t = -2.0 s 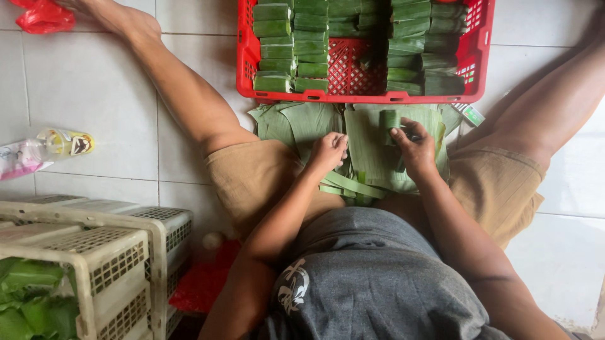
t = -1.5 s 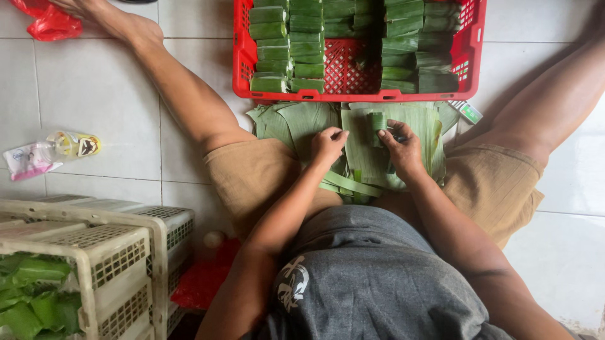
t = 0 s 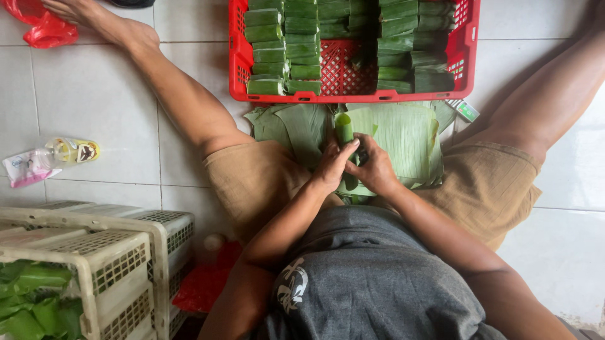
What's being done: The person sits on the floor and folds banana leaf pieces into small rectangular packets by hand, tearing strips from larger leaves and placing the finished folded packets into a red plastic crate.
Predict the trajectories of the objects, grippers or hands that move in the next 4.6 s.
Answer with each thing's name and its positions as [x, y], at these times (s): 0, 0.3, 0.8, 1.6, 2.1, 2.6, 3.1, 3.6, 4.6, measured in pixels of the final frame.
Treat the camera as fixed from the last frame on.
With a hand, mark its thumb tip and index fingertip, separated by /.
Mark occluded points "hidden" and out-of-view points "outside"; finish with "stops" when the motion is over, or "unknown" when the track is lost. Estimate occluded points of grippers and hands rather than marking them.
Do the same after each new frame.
banana leaf packet: [348, 154] [355, 153] [363, 166] [357, 184] [355, 188] [358, 189] [356, 181] [341, 186] [331, 193]
wide banana leaf sheet: [347, 149] [355, 153] [362, 166] [357, 184] [355, 189] [358, 189] [356, 181] [341, 186] [331, 193]
left hand: [354, 144]/[356, 134] [353, 148]/[355, 137] [364, 155]/[362, 138] [350, 152]/[354, 147] [347, 153]/[348, 149] [350, 155]/[352, 152] [348, 142]/[359, 148] [347, 150]/[354, 156] [348, 163]/[346, 165]
right hand: [347, 162]/[356, 135] [358, 154]/[364, 140] [365, 141]/[364, 140] [372, 157]/[372, 143] [357, 161]/[360, 154] [361, 163]/[362, 157] [366, 145]/[369, 147] [365, 170]/[362, 158] [353, 184]/[361, 167]

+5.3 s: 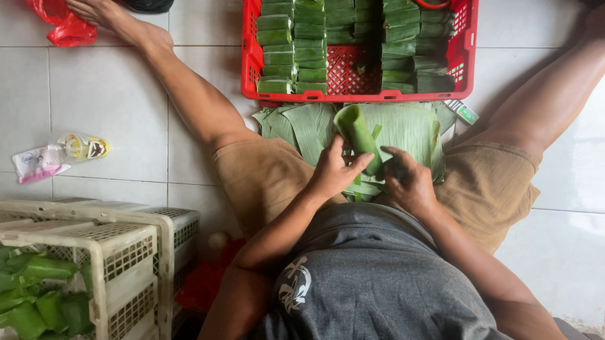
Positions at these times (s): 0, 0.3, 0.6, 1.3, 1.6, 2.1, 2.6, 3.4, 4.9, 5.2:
banana leaf packet: [361, 142] [374, 175] [375, 186] [373, 200] [371, 205] [371, 205] [372, 201] [348, 196] [234, 167] hidden
small teal stapler: [394, 169] [407, 173] [403, 176] hidden hidden hidden hidden [369, 187] [394, 160] hidden
wide banana leaf sheet: [361, 142] [374, 175] [375, 186] [373, 200] [371, 205] [371, 205] [372, 201] [348, 196] [234, 167] hidden
left hand: [369, 156]/[361, 138] [374, 179]/[372, 147] [377, 188]/[377, 168] [366, 177]/[374, 174] [363, 183]/[368, 181] [369, 199]/[358, 179] [369, 178]/[367, 175] [351, 167]/[353, 172] [211, 153]/[224, 145] [72, 235]/[83, 214]
right hand: [390, 173]/[386, 150] [389, 168]/[389, 158] [384, 183]/[385, 168] [385, 174]/[385, 172] [374, 192]/[378, 178] [377, 191]/[377, 185] [378, 179]/[377, 177] [363, 189]/[363, 165] [384, 161]/[389, 156] [381, 153]/[379, 142]

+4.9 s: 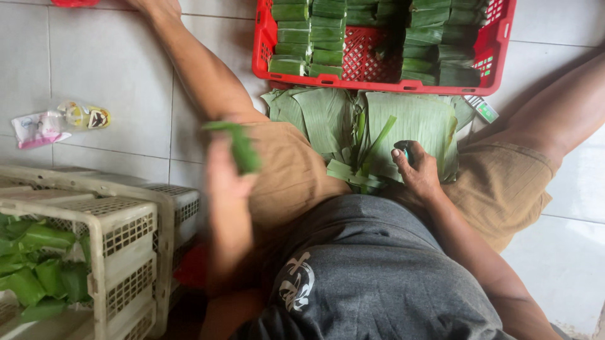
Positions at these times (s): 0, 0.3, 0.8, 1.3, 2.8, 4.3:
dark green leaf piece: hidden hidden [316, 112] [334, 112] [365, 133] [282, 103]
narrow banana leaf wrapper: hidden hidden hidden hidden [336, 130] [360, 152]
left hand: [218, 131]/[232, 124] [76, 204]/[87, 184] [337, 123]/[324, 105] [334, 121]/[330, 122] [343, 135]/[328, 114] [356, 137]/[360, 144]
right hand: [394, 151]/[399, 147] [392, 143]/[391, 132] [363, 141]/[362, 136] [368, 139]/[365, 133] [365, 144]/[362, 142] [375, 147]/[365, 149]

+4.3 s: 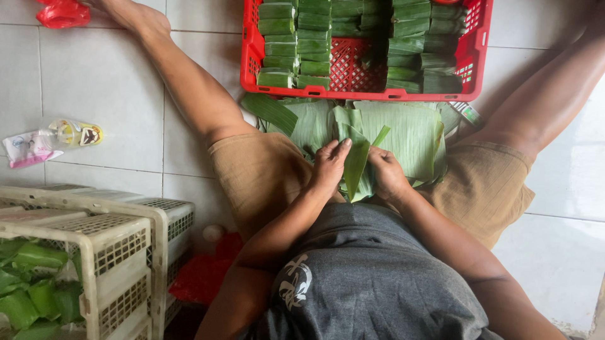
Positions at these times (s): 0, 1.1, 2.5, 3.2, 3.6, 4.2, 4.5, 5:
banana leaf packet: hidden hidden [368, 178] [361, 161] [360, 162] [363, 175] [398, 144] [400, 140]
narrow banana leaf wrapper: [354, 156] [344, 159] [357, 154] [359, 149] [360, 160] [363, 175] [398, 144] [400, 140]
left hand: [348, 141]/[353, 148] [339, 146]/[339, 157] [354, 144]/[355, 139] [356, 155]/[361, 156] [348, 159]/[361, 155] [362, 174]/[361, 166] [353, 134]/[355, 132] [359, 132]/[354, 135]
right hand: [367, 150]/[358, 153] [452, 109]/[459, 103] [378, 182]/[375, 175] [372, 181]/[362, 169] [371, 171]/[373, 153] [368, 184]/[367, 169] [404, 148]/[404, 135] [404, 144]/[406, 130]

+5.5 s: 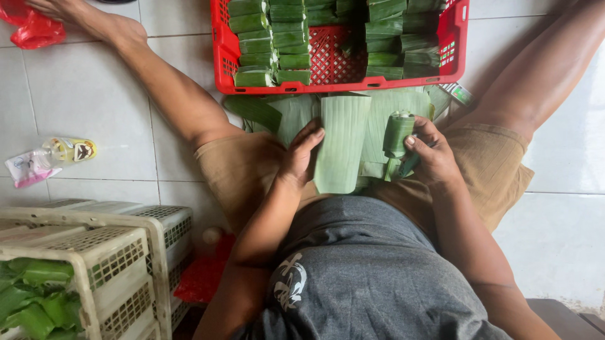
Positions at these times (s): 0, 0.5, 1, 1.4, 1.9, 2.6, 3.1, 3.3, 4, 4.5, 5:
banana leaf packet: [398, 135] [436, 129] [426, 127] [365, 142] [359, 149] [343, 143] [352, 141] [354, 143] [347, 160] [358, 168] [360, 175]
small teal stapler: [407, 165] [433, 161] [425, 161] [386, 172] hidden hidden hidden hidden hidden hidden hidden
narrow banana leaf wrapper: [398, 135] [436, 129] [426, 127] [365, 142] hidden hidden hidden hidden hidden hidden hidden
wide banana leaf sheet: [341, 144] [316, 112] [365, 153] [355, 146] [361, 153] [337, 148] [345, 146] [348, 148] [326, 172] [336, 179] [333, 186]
left hand: [320, 134]/[328, 121] [343, 134]/[356, 136] [330, 138]/[311, 120] [329, 139]/[338, 134] [364, 149]/[361, 136] [355, 143]/[348, 124] [352, 141]/[350, 116] [353, 145]/[349, 135] [348, 155]/[354, 134] [362, 153]/[357, 131] [351, 146]/[352, 138]
right hand: [408, 139]/[407, 121] [447, 136]/[448, 112] [436, 132]/[434, 117] [372, 146]/[379, 140] [365, 149]/[365, 142] [358, 157]/[356, 130] [354, 154]/[366, 127] [360, 150]/[366, 132] [368, 138]/[369, 136] [364, 140]/[367, 137] [367, 134]/[368, 136]

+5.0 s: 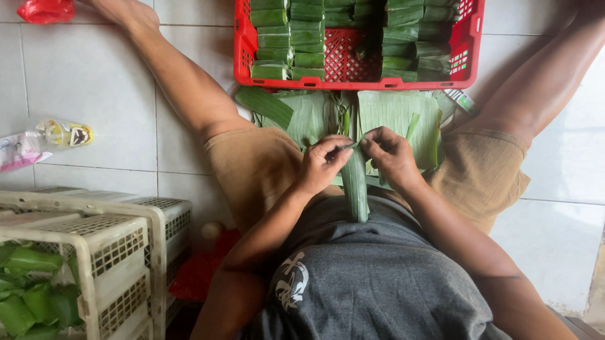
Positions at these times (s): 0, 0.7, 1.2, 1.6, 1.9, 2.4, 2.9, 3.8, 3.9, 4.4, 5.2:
banana leaf packet: [355, 181] [356, 184] [356, 189] [359, 184] [338, 183] [333, 197] [331, 203] [337, 190] [338, 179] [355, 157] [361, 201]
small teal stapler: hidden hidden hidden hidden hidden [370, 175] [367, 181] [382, 151] [392, 147] [392, 176] hidden
wide banana leaf sheet: [355, 181] [356, 184] [356, 189] [359, 184] [338, 183] [333, 197] [331, 203] [337, 190] [338, 179] [355, 157] [361, 201]
left hand: [349, 152]/[350, 145] [344, 151]/[350, 146] [356, 161]/[349, 160] [343, 145]/[356, 146] [341, 145]/[351, 148] [348, 161]/[351, 162] [357, 171]/[355, 166] [343, 152]/[362, 150] [330, 141]/[359, 141] [361, 166]/[355, 141] [353, 182]/[359, 178]
right hand: [364, 142]/[365, 144] [365, 157]/[364, 151] [365, 159]/[367, 152] [371, 145]/[370, 145] [366, 169]/[363, 160] [364, 187]/[370, 154] [363, 193]/[371, 168] [367, 159]/[369, 133] [374, 153]/[379, 126] [375, 172]/[380, 161] [372, 180]/[368, 173]

